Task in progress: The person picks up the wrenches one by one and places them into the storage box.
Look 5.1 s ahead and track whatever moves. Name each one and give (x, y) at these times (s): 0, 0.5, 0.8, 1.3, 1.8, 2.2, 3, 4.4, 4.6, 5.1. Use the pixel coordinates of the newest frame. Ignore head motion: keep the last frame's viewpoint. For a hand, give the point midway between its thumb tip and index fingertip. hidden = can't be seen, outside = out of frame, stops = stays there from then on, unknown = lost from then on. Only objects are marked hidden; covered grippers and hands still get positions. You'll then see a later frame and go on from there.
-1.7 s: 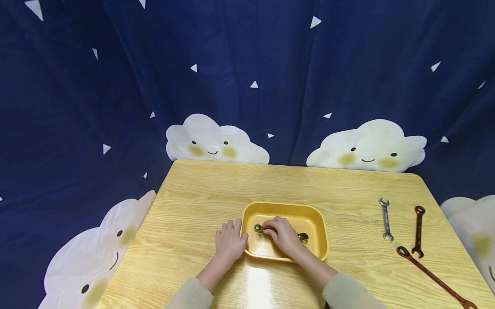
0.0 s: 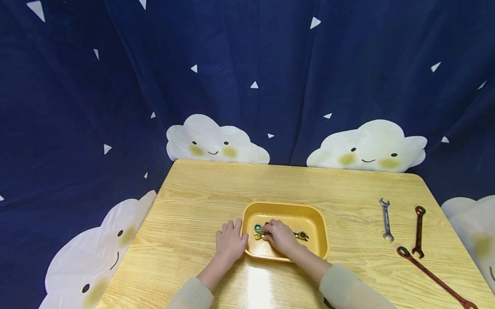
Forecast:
right hand: (265, 236) (265, 236) (266, 234) (270, 230) (279, 226) (287, 224) (310, 217) (358, 220) (363, 221) (376, 225)

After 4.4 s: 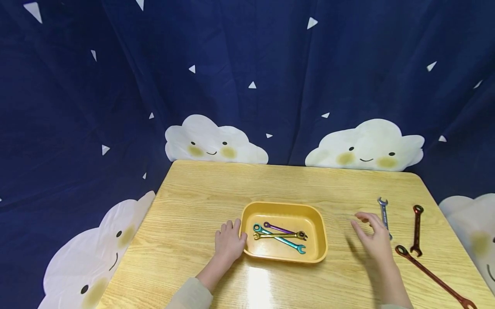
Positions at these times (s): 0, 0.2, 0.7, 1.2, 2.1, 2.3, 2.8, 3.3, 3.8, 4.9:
right hand: (356, 219) (361, 220) (374, 224) (385, 230) (398, 240) (399, 242) (403, 247) (410, 252) (414, 256) (415, 258)

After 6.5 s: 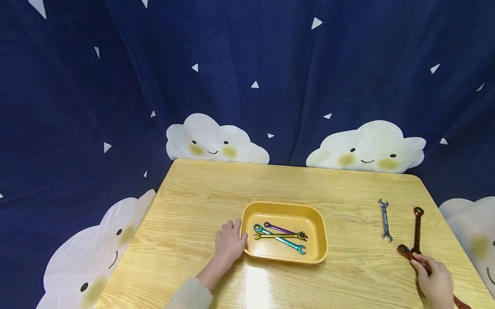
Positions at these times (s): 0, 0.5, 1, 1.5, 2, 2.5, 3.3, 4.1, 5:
long red combination wrench: (435, 280) (435, 279) (432, 273) (423, 264) (408, 253) (400, 245) (383, 237) (365, 224) (340, 221)
right hand: (418, 258) (418, 256) (415, 251) (407, 244) (392, 235) (383, 228) (368, 224) (348, 215) (324, 215)

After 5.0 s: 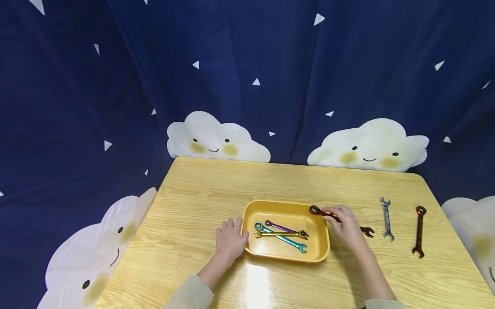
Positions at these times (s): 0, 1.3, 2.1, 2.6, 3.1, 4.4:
long red combination wrench: (341, 221) (313, 221) (302, 228) (296, 230) (289, 235) (284, 244)
right hand: (326, 214) (298, 219) (286, 227) (280, 231) (274, 235) (268, 243)

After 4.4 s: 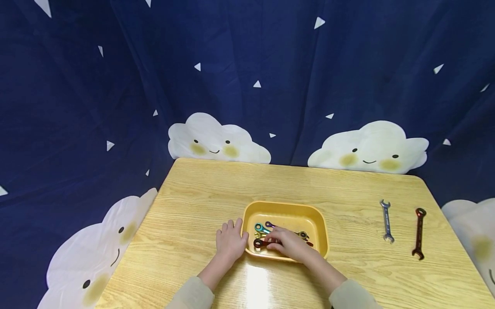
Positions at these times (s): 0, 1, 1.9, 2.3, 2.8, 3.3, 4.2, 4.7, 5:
right hand: (268, 244) (268, 249) (268, 244) (275, 232) (284, 221) (297, 212) (322, 204) (335, 202) (343, 202)

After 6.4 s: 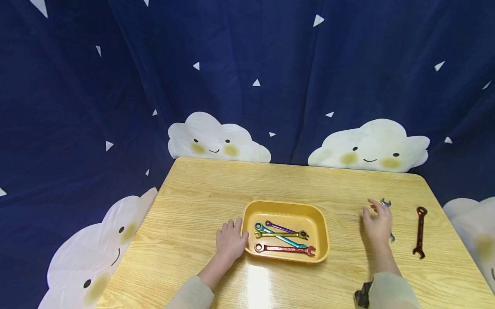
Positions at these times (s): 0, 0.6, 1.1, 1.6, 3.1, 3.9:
right hand: (369, 204) (375, 206) (381, 207) (386, 208) (389, 211) (390, 212)

